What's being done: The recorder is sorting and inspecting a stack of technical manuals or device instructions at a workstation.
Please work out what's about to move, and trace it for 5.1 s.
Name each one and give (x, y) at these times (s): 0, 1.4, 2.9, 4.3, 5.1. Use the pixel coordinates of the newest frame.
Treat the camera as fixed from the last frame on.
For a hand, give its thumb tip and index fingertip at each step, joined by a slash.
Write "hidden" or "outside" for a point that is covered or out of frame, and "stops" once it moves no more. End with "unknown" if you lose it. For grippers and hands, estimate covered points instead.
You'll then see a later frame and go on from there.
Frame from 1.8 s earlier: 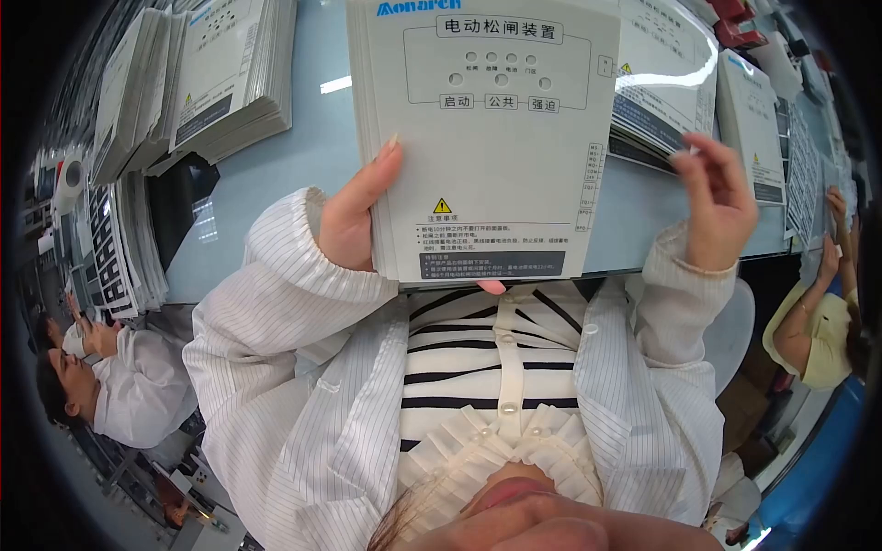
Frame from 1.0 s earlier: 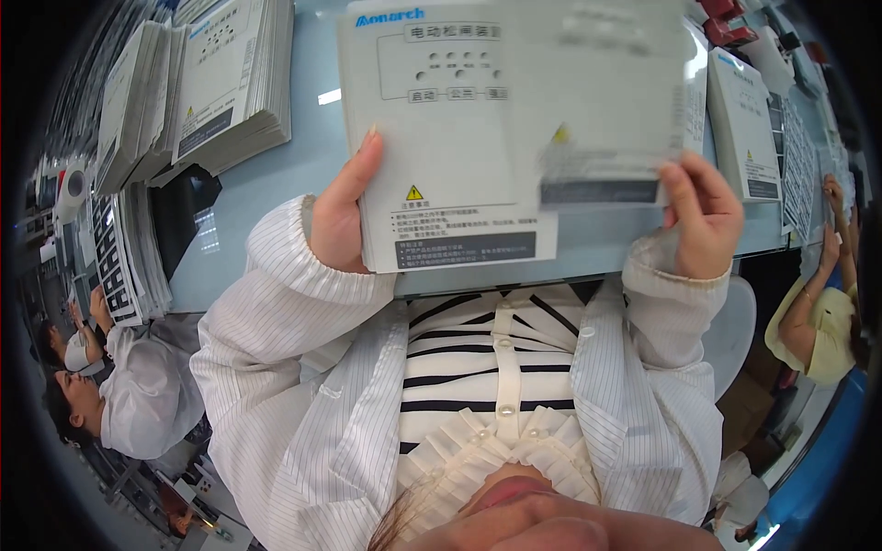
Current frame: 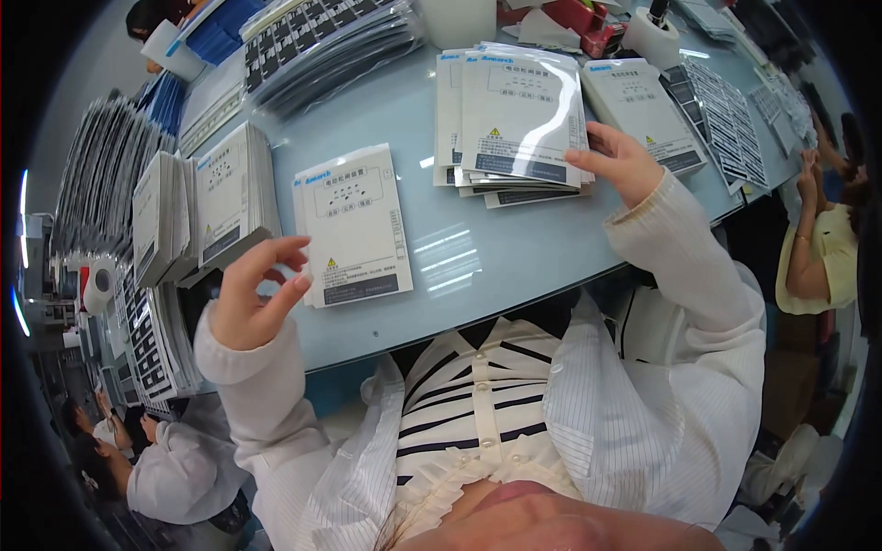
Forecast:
thick stack of printed panel sheets: (515, 121) (515, 137) (484, 164) (523, 180) (504, 200)
left hand: (307, 275)/(306, 239) (491, 160)/(466, 151) (394, 81)/(407, 75) (416, 92)/(469, 116) (422, 116)/(445, 141)
right hand: (567, 153)/(572, 128) (546, 143)/(570, 124) (556, 191)/(534, 108) (563, 229)/(631, 159) (528, 244)/(564, 202)

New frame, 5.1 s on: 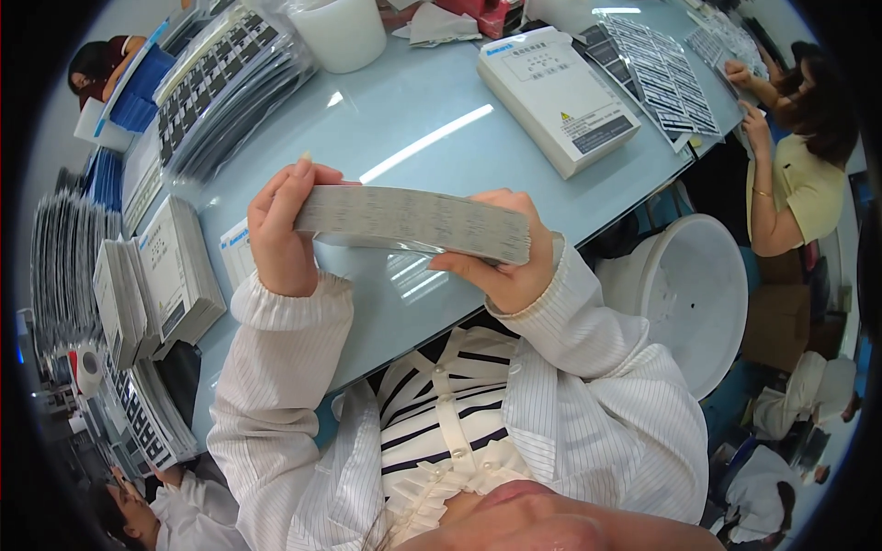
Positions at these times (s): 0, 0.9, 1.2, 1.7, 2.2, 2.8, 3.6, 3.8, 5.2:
thick stack of printed panel sheets: (411, 223) (415, 228) (416, 211) (427, 224) (422, 234) (421, 233) (384, 255) (395, 253) (396, 284)
left hand: (304, 165)/(335, 181) (242, 169)/(282, 121) (248, 165)/(290, 115) (299, 170)/(338, 182) (305, 174)/(332, 191) (309, 175)/(335, 190) (317, 160)/(342, 177) (335, 154)/(361, 155) (399, 269)/(389, 243)
right hand: (444, 263)/(471, 212) (425, 273)/(482, 201) (426, 280)/(504, 178) (473, 307)/(508, 172) (464, 287)/(490, 206) (464, 294)/(490, 212) (424, 350)/(458, 272) (432, 341)/(472, 268) (577, 167)/(580, 144)

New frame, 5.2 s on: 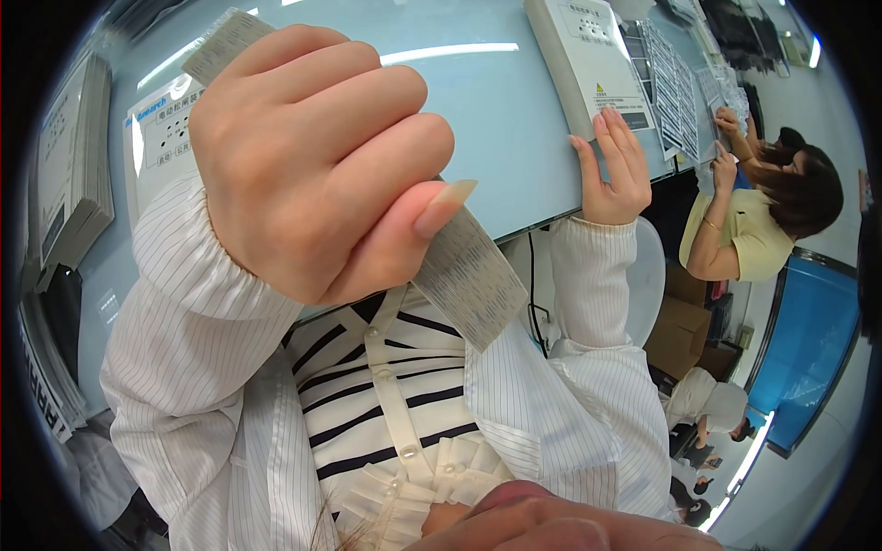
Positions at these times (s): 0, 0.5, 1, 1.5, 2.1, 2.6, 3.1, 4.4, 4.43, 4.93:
thick stack of printed panel sheets: (413, 220) (412, 227) (396, 210) (405, 163) (351, 170) (400, 151) (603, 73) (592, 53) (590, 51) (607, 51)
left hand: (461, 197)/(397, 149) (463, 188)/(394, 152) (456, 176)/(392, 154) (483, 122)/(415, 125) (452, 163)/(408, 123) (303, 174)/(321, 105) (574, 63)/(539, 75) (564, 23)/(525, 49) (563, 23)/(524, 49) (125, 175)/(136, 149)
right hand: (581, 138)/(600, 117) (582, 139)/(600, 119) (580, 136)/(599, 119) (580, 134)/(600, 118) (391, 273)/(436, 188) (482, 234)/(493, 190) (665, 95)/(642, 79) (640, 59)/(628, 56) (641, 61)/(628, 57) (559, 109)/(515, 69)

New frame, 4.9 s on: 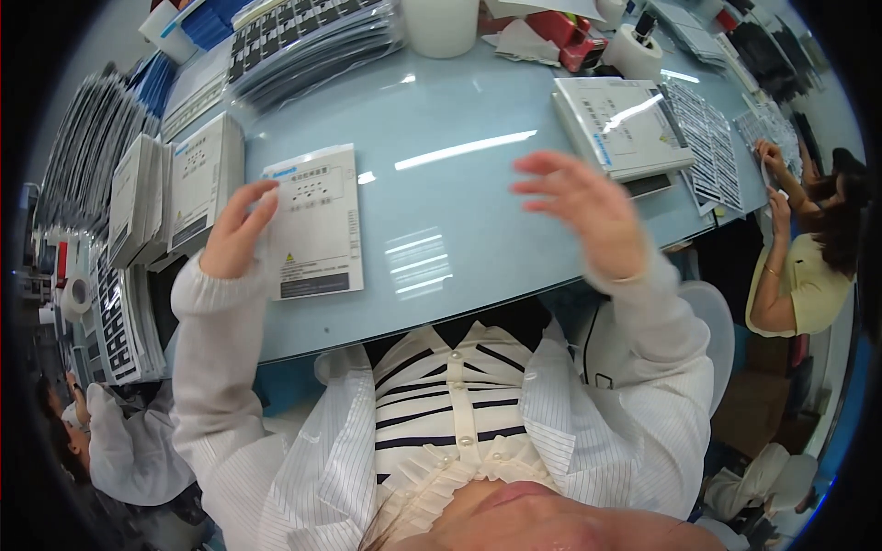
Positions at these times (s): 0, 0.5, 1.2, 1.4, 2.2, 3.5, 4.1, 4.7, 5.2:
thin stack of printed panel sheets: (314, 223) (323, 220) (369, 198) (371, 210) (382, 215) (360, 208) (369, 215) (346, 217) (365, 209)
printed panel sheet: hidden hidden hidden hidden hidden (493, 139) (474, 153) hidden hidden
printed panel sheet: hidden hidden hidden hidden hidden hidden hidden (428, 179) (473, 149)
left hand: (273, 204)/(280, 190) (262, 213)/(265, 209) (313, 219)/(313, 192) (320, 251)/(363, 226) (315, 269)/(373, 234) (315, 253)/(367, 217) (316, 255)/(370, 223) (315, 256)/(367, 224) (323, 255)/(372, 224)
right hand: (562, 181)/(536, 157) (375, 256)/(380, 227) (430, 248)/(425, 228) (447, 241)/(435, 235) (463, 267)/(467, 263) (555, 197)/(561, 185) (456, 278)/(464, 271) (518, 221)/(518, 216) (524, 215)/(531, 205)

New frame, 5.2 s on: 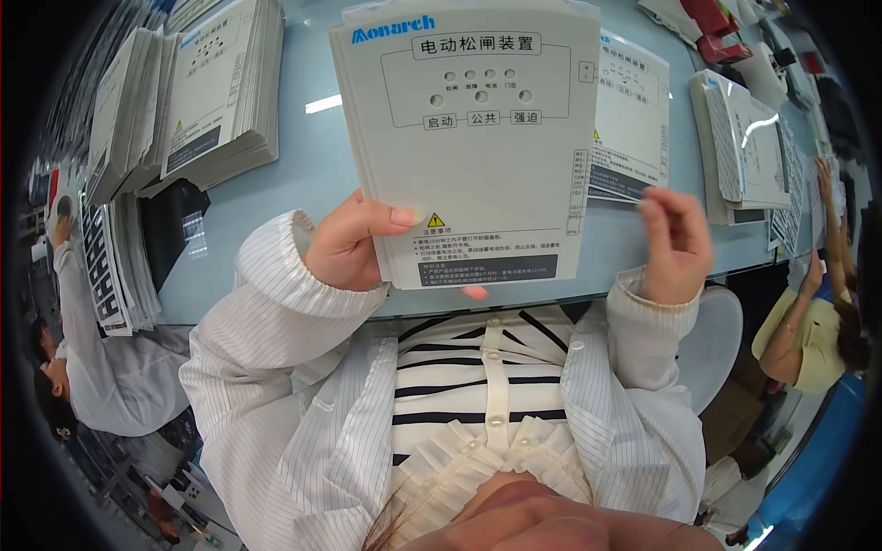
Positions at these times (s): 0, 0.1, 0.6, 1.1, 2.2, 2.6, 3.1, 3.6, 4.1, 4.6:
printed panel sheet: hidden hidden hidden hidden (508, 145) (658, 105) (626, 115) (626, 115) hidden hidden
left hand: (413, 215)/(476, 173) (416, 215)/(475, 176) (421, 218)/(476, 175) (403, 207)/(472, 170) (416, 211)/(476, 182) (407, 200)/(470, 164) (415, 204)/(471, 170) (382, 155)/(456, 138) stops
right hand: (642, 205)/(650, 195) (587, 254)/(593, 238) (566, 269)/(569, 263) (679, 202)/(683, 190) (592, 250)/(595, 250) (670, 210)/(669, 209) (614, 227)/(630, 226) (564, 264)/(567, 260) (666, 198)/(672, 190) (559, 259)/(569, 246)

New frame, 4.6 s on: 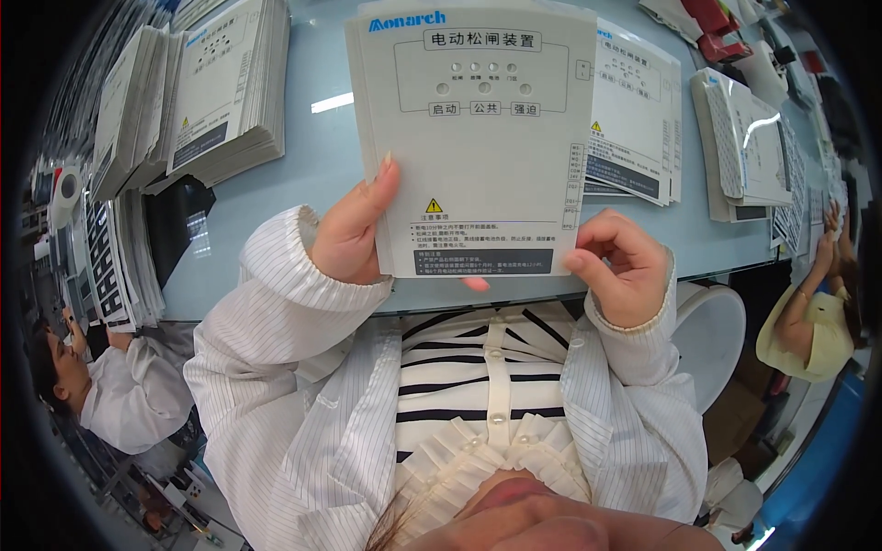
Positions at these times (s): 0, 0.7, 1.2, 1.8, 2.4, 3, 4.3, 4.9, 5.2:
thin stack of printed panel sheets: (477, 143) (472, 146) (479, 141) (483, 143) (470, 140) (471, 141) (623, 100) stops
printed panel sheet: hidden (502, 143) (638, 112) (643, 118) hidden hidden hidden hidden hidden
printed panel sheet: hidden hidden hidden hidden (654, 93) (631, 112) hidden hidden hidden
left hand: (392, 152)/(461, 133) (390, 152)/(462, 135) (392, 150)/(472, 141) (398, 158)/(470, 140) (385, 148)/(472, 139) (370, 145)/(465, 130) (229, 152)/(204, 127) (182, 143)/(183, 145) (192, 148)/(191, 138)
right hand: (564, 255)/(574, 242) (596, 235)/(593, 232) (676, 185)/(683, 180) (558, 269)/(567, 253) (672, 195)/(675, 180) (561, 260)/(566, 224) (541, 221)/(539, 190) (262, 87)/(285, 82) (259, 81)/(284, 60)

